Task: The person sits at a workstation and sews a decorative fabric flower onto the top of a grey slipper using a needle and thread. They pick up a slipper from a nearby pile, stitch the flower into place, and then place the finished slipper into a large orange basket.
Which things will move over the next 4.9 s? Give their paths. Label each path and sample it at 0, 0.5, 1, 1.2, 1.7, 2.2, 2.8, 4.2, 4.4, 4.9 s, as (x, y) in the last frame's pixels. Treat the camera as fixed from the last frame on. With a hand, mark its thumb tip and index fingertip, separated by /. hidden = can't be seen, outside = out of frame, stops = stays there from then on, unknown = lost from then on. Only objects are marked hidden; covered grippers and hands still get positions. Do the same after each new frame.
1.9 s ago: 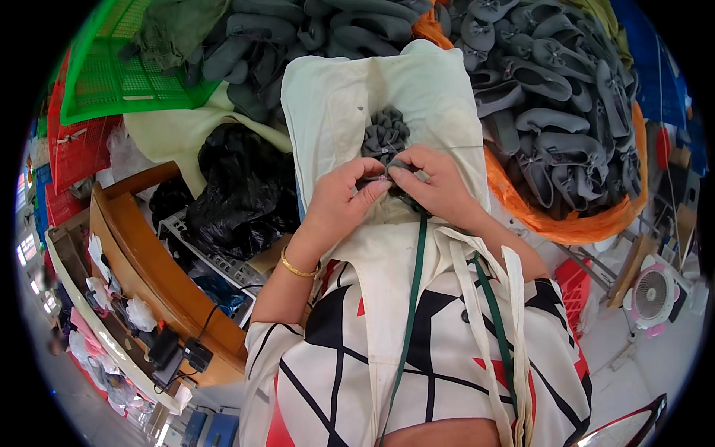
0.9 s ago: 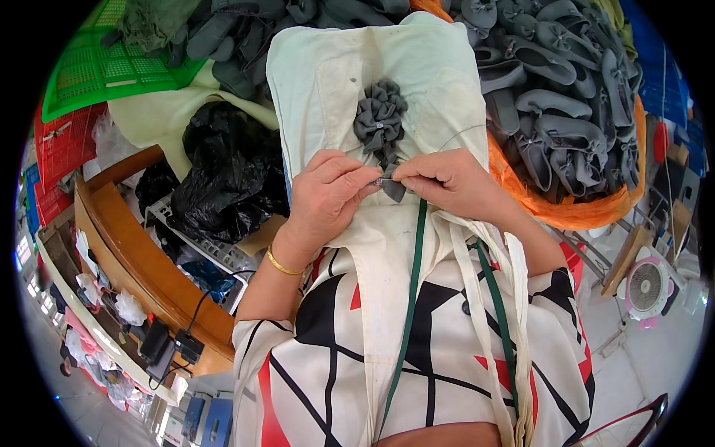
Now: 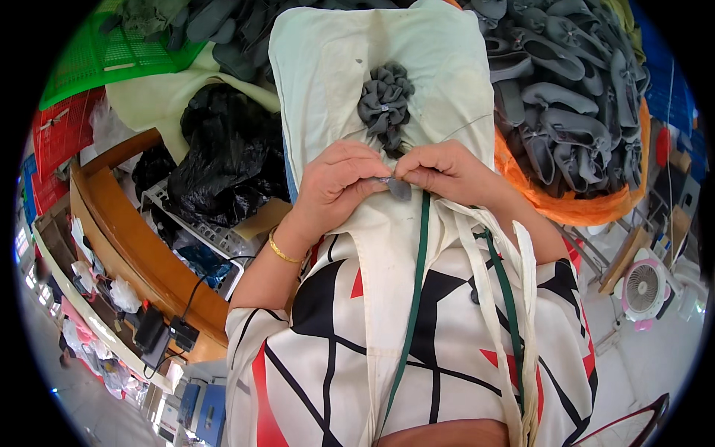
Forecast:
grey fabric bow: (392, 184) (400, 183) (388, 152) (386, 151) (392, 123) (394, 88) (455, 36) (370, 109) (333, 146) (332, 148)
grey slipper: hidden hidden hidden hidden (265, 56) (265, 56) (281, 17) (323, 124) stops
sewing needle with thread: (393, 177) (396, 173) (391, 148) (427, 125) (555, 57) hidden hidden hidden (361, 146) (355, 125)
left hand: (383, 187)/(387, 171) (386, 189)/(388, 174) (386, 165)/(386, 155) (391, 158)/(392, 148) (389, 132)/(384, 127) (391, 94)/(389, 93) (281, 30)/(272, 26) (356, 145)/(350, 118) (336, 125)/(339, 112) (336, 127)/(336, 117)
right hand: (406, 178)/(398, 176) (397, 173)/(392, 151) (398, 155)/(397, 139) (404, 163)/(402, 155) (585, 64)/(574, 65) (417, 99)/(412, 82) (464, 44)/(459, 37) (380, 115)/(375, 115) (370, 157)/(369, 146) (372, 137)/(370, 132)

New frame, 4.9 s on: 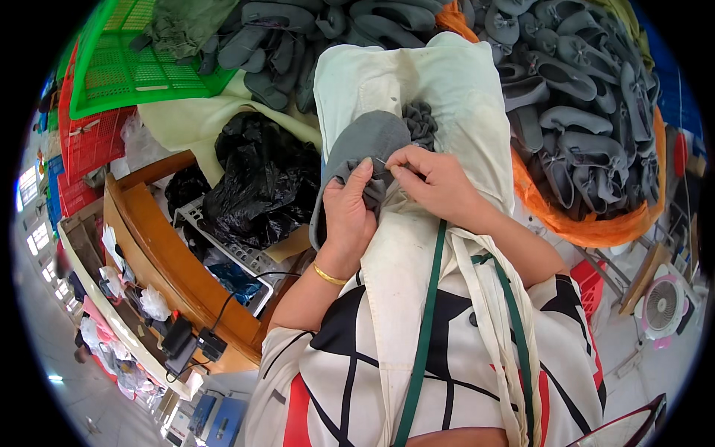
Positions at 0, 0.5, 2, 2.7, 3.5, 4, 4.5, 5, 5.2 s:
grey fabric bow: (362, 182) (361, 181) (366, 181) (414, 157) (396, 157) (399, 163) (399, 164) (406, 164) (412, 167)
grey slipper: (355, 163) (356, 163) (351, 168) (391, 109) (406, 126) stops
sewing needle with thread: (382, 162) (382, 165) (367, 156) (445, 147) (531, 120) (422, 163) (409, 170) (411, 171) (415, 175)
left hand: (365, 163)/(365, 153) (365, 164)/(365, 154) (376, 165)/(382, 155) (406, 166)/(398, 154) (407, 166)/(399, 169) (390, 161)/(403, 163) (389, 161)/(404, 164) (395, 168)/(400, 164) (402, 173)/(402, 166)
right hand: (398, 173)/(396, 168) (398, 174)/(392, 170) (385, 159)/(390, 153) (459, 130)/(450, 138) (533, 127)/(528, 126) (436, 169)/(430, 169) (425, 180)/(416, 174) (428, 181)/(418, 175) (426, 182)/(421, 177)

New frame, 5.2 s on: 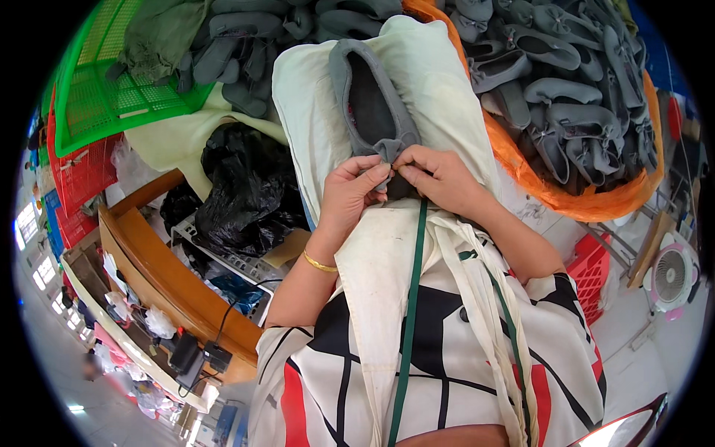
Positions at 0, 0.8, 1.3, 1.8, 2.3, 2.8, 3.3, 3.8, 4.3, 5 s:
grey fabric bow: (389, 160) (390, 159) (392, 162) (402, 165) (401, 148) (386, 164) (391, 164) (388, 181) (386, 199) (383, 194)
grey slipper: (374, 115) (374, 114) (373, 114) (376, 107) (371, 103) (366, 132) (369, 133) (375, 131) (372, 145) (370, 141)
sewing needle with thread: (393, 168) (396, 164) (396, 168) hidden hidden hidden hidden hidden (459, 121) (378, 177)
left hand: (379, 167)/(380, 160) (383, 164)/(383, 157) (388, 165)/(386, 160) (403, 164)/(403, 163) (403, 158)/(399, 152) (387, 177)/(385, 171) (392, 174)/(389, 166) (395, 183)/(394, 176) (381, 206)/(378, 197) (375, 204)/(373, 200)
right hand: (405, 173)/(399, 168) (407, 170)/(399, 168) (399, 167)/(399, 165) (408, 151)/(398, 147) (393, 126)/(405, 130) (393, 141)/(394, 151) (395, 155)/(403, 155) (406, 131)/(410, 134) (464, 126)/(463, 144) (398, 182)/(392, 179)

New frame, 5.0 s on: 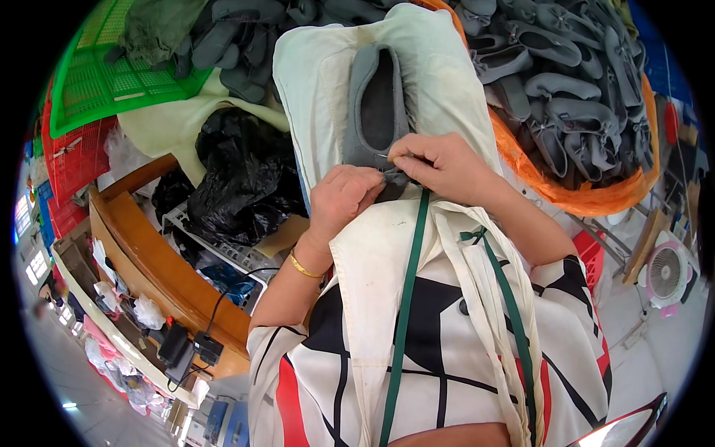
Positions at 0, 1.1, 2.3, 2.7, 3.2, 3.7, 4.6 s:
sewing needle with thread: (383, 155) (387, 166) (367, 161) (362, 110) (414, 81) (389, 174) (384, 173)
right hand: (404, 161)/(398, 159) (406, 165)/(396, 163) (374, 158)/(381, 154) (362, 116)/(365, 130) (425, 84)/(417, 89) (405, 178)/(401, 175) (404, 179)/(399, 177)

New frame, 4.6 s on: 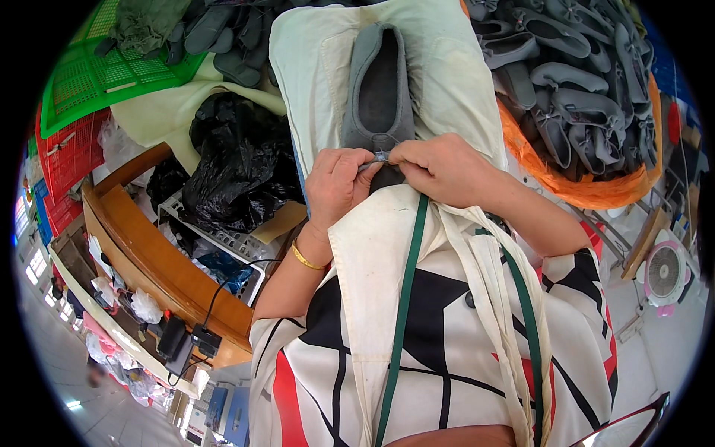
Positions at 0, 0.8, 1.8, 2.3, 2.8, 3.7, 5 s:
grey fabric bow: (381, 156) (386, 158) (390, 163) (391, 166) (387, 157) (365, 155) (319, 60)
grey slipper: (378, 103) (382, 109) (375, 94) (380, 95) (382, 103) (379, 170) (340, 107)
sewing needle with thread: (387, 160) hidden hidden (363, 101) (377, 69) (318, 41) (443, 28)
left hand: (377, 164)/(368, 158) (388, 167)/(380, 158) (387, 168)/(385, 160) (381, 174)/(384, 162) (378, 169)/(378, 155) (374, 160)/(373, 156) (278, 43)/(274, 32)
right hand: (408, 166)/(402, 164) (404, 153)/(408, 157) (382, 141)/(385, 143) (364, 105)/(371, 110) (388, 70)/(382, 90) (331, 40)/(319, 56) (456, 38)/(443, 25)

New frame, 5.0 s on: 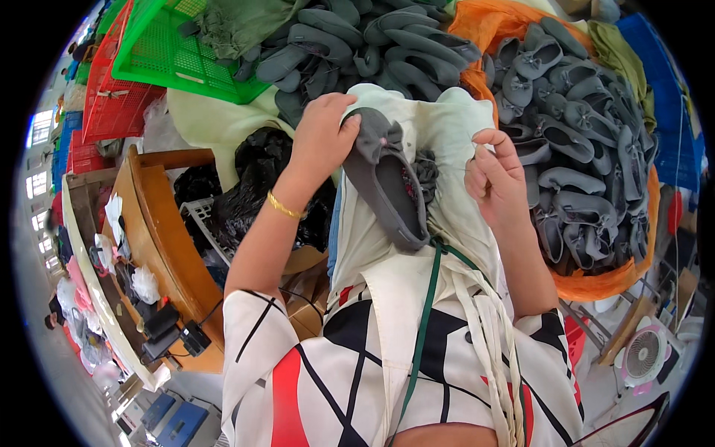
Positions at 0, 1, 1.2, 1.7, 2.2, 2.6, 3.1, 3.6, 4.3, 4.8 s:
grey fabric bow: (381, 140) (379, 157) (377, 149) (373, 144) (373, 156) (379, 151) (380, 153) (362, 151) stops
sewing needle with thread: (475, 142) (390, 151) (390, 151) (431, 115) (430, 147) (389, 187) (391, 179) (394, 168) (391, 208) (377, 162)
left hand: (356, 115)/(355, 104) (380, 166)/(368, 159) (376, 155)/(363, 156) (366, 133)/(363, 145) (365, 141)/(360, 149) (370, 151)/(365, 143) (396, 164)/(363, 149) (371, 149)/(365, 152) stops
right hand: (482, 151)/(475, 140) (390, 161)/(390, 150) (394, 154)/(399, 145) (427, 121)/(426, 122) (437, 146)/(432, 151) (399, 187)/(393, 185) (356, 238)/(352, 231) (403, 208)/(403, 192) (398, 229)/(399, 226) (390, 175)/(386, 173)

